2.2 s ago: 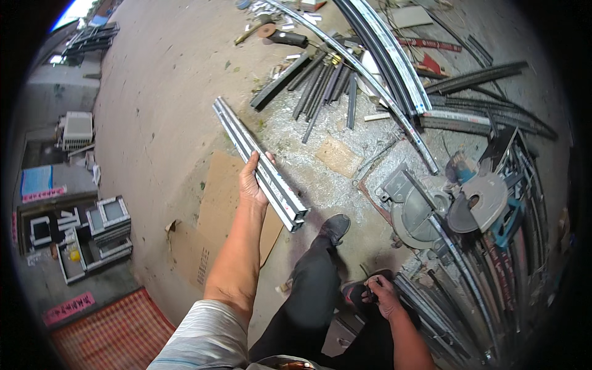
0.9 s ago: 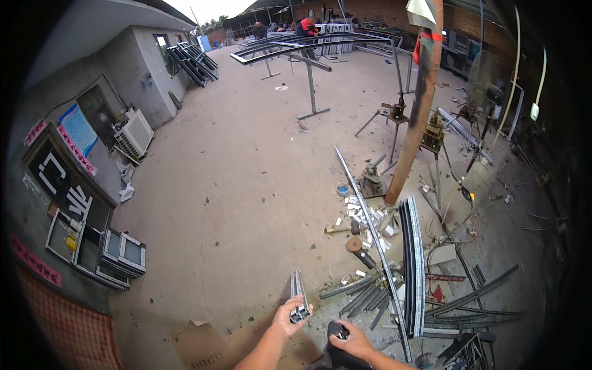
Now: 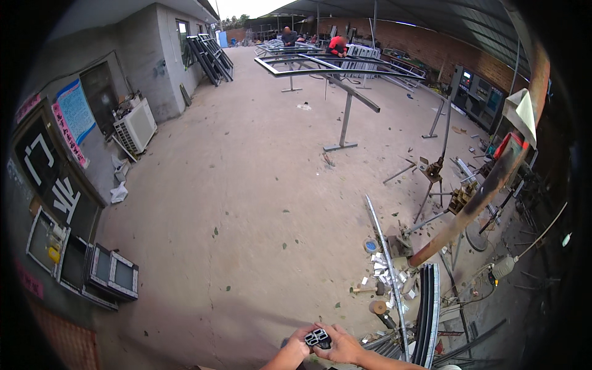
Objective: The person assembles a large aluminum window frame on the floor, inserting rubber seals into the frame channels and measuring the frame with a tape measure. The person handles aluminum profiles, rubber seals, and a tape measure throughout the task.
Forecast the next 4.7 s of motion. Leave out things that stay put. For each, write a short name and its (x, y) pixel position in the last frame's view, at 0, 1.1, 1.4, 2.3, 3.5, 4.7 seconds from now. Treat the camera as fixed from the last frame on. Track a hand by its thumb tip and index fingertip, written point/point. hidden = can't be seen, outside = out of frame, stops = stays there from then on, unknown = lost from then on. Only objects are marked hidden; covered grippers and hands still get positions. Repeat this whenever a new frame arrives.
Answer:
aluminum profile with white printed film: (313, 339) (225, 268) (206, 233) (218, 150) (218, 105) (233, 77)
aluminum profile with white printed film: (320, 335) (228, 270) (223, 226) (220, 151) (219, 106) (234, 78)
black tape measure: (326, 343) (341, 215) (320, 206) (292, 127) (263, 86) (267, 68)
left hand: (316, 329)/(320, 328) (219, 264)/(224, 264) (215, 220)/(220, 220) (211, 149)/(215, 149) (215, 104)/(217, 105) (232, 75)/(233, 77)
right hand: (313, 352)/(319, 324) (336, 223)/(343, 226) (317, 208)/(324, 214) (289, 131)/(293, 136) (261, 90)/(264, 92) (266, 73)/(269, 71)

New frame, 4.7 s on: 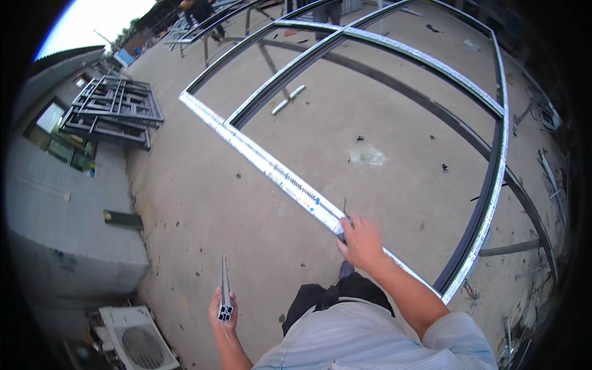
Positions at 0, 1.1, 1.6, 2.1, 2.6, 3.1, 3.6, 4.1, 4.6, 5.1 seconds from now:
aluminum profile with white printed film: (224, 291) (172, 143) (266, 87) (318, 100) (318, 101) (320, 103) (322, 101) (326, 103) stops
aluminum profile with white printed film: (228, 291) (182, 145) (277, 93) (328, 107) (328, 109) (333, 114) (339, 115) stops
black tape measure: (345, 233) (353, 231) (356, 238) stops
left hand: (216, 292)/(218, 288) (203, 192)/(202, 181) (263, 151)/(269, 143) (297, 150)/(305, 147) (296, 146)/(306, 136) (296, 139)/(300, 134) (303, 135)/(301, 137) (306, 141)/(303, 144) (300, 142)/(301, 146) (289, 148)/(292, 149)
right hand: (340, 243)/(345, 222) (353, 228)/(369, 212) (347, 189)/(356, 185) (300, 163)/(308, 165) (281, 157)/(299, 162) (289, 163)/(303, 166) (299, 156)/(307, 165) stops

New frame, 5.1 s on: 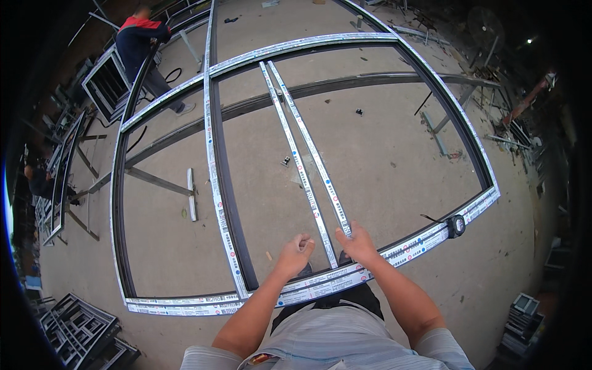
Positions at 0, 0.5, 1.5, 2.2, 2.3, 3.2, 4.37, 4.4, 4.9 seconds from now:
aluminum profile with white printed film: (299, 165) (300, 167) (307, 185) (299, 184) (296, 185) (269, 174) (306, 206) (306, 199) (293, 150)
aluminum profile with white printed film: (318, 162) (323, 168) (326, 182) (325, 182) (308, 151) stops
left hand: (313, 241)/(306, 236) (323, 243)/(316, 241) (334, 245)/(324, 246) (325, 246)/(321, 245) (321, 249)/(317, 248) (297, 260)/(291, 258) (178, 256)/(167, 236) (171, 246)/(158, 225) (240, 229)/(221, 224)
right hand: (337, 231)/(345, 232) (333, 231)/(341, 232) (335, 228)/(342, 229) (347, 216)/(357, 206) (345, 217)/(355, 203) (308, 239)/(308, 224) (420, 172)/(426, 165) (421, 179)/(428, 172) (332, 215)/(340, 221)

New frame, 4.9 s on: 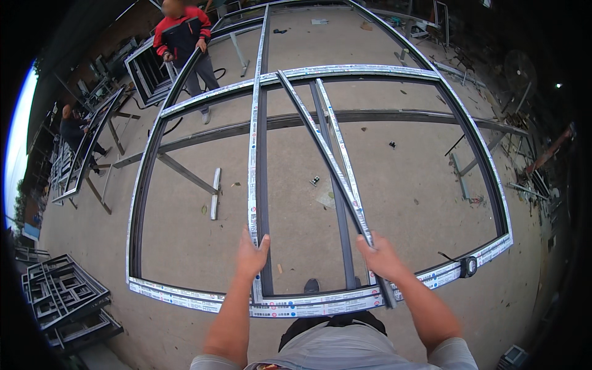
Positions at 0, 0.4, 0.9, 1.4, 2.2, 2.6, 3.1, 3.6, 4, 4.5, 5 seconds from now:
aluminum profile with white printed film: (333, 171) (306, 185) (293, 183) (282, 197) (277, 215) (276, 219) (273, 224) (268, 226) (266, 235) (263, 230) (267, 226)
left hand: (266, 237)/(246, 228) (261, 238)/(253, 234) (261, 238)/(253, 235) (259, 238)/(253, 235) (271, 217)/(256, 224) (271, 215)/(255, 221) (273, 217)/(253, 220) stops
right hand: (359, 239)/(364, 246) (316, 230)/(321, 242) (300, 228)/(305, 238) (279, 227)/(288, 237) (269, 225)/(272, 236) (268, 226)/(268, 240) (270, 235)/(269, 248) (265, 236)/(269, 248) (264, 235)/(261, 249) (260, 238)/(265, 250) (265, 246)/(266, 258)

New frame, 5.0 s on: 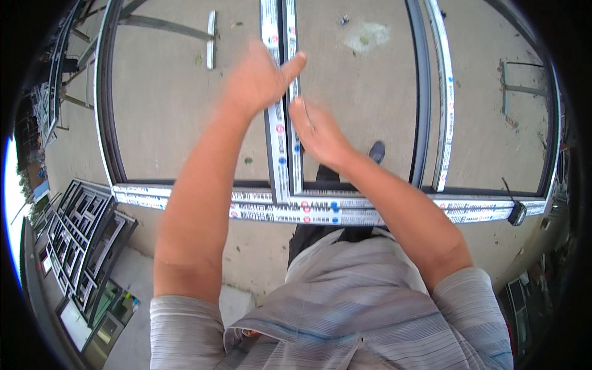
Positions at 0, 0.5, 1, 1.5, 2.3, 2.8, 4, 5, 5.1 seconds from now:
aluminum profile with white printed film: (293, 69) (293, 15) (282, 1) (287, 4) (294, 6) (305, 2) (310, 26) (312, 64) (312, 63)
left hand: (304, 61)/(260, 59) (304, 27)/(264, 27) (294, 3)/outside (297, 2)/outside outside outside outside outside outside
right hand: (292, 103)/(290, 120) (289, 137)/(285, 141) (277, 145)/(278, 146) (286, 145)/(287, 148) (297, 128)/(297, 141) (315, 120)/(320, 131) (313, 118)/(321, 129) (314, 106)/(311, 124) (313, 106)/(309, 126)

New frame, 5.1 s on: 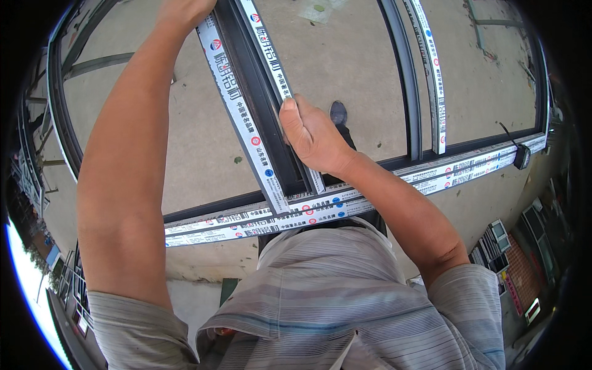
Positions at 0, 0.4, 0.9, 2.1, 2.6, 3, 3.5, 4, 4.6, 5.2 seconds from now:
aluminum profile with white printed film: (269, 54) (267, 52) (277, 57) (264, 35) outside (229, 2) (241, 34) (241, 36) (239, 34) (231, 6)
left hand: outside outside outside (257, 93)/(237, 97) (259, 96)/(239, 101) (264, 74)/(235, 85) (250, 25)/(206, 33) (249, 26)/(209, 35) (249, 22)/(206, 33) (251, 32)/(210, 39)
right hand: (284, 103)/(286, 122) (283, 102)/(285, 121) (291, 98)/(290, 121) (287, 97)/(284, 116) (276, 100)/(271, 121) (266, 110)/(268, 118) (261, 109)/(269, 122) (267, 111)/(274, 124) (267, 112)/(277, 124) (277, 100)/(283, 111)

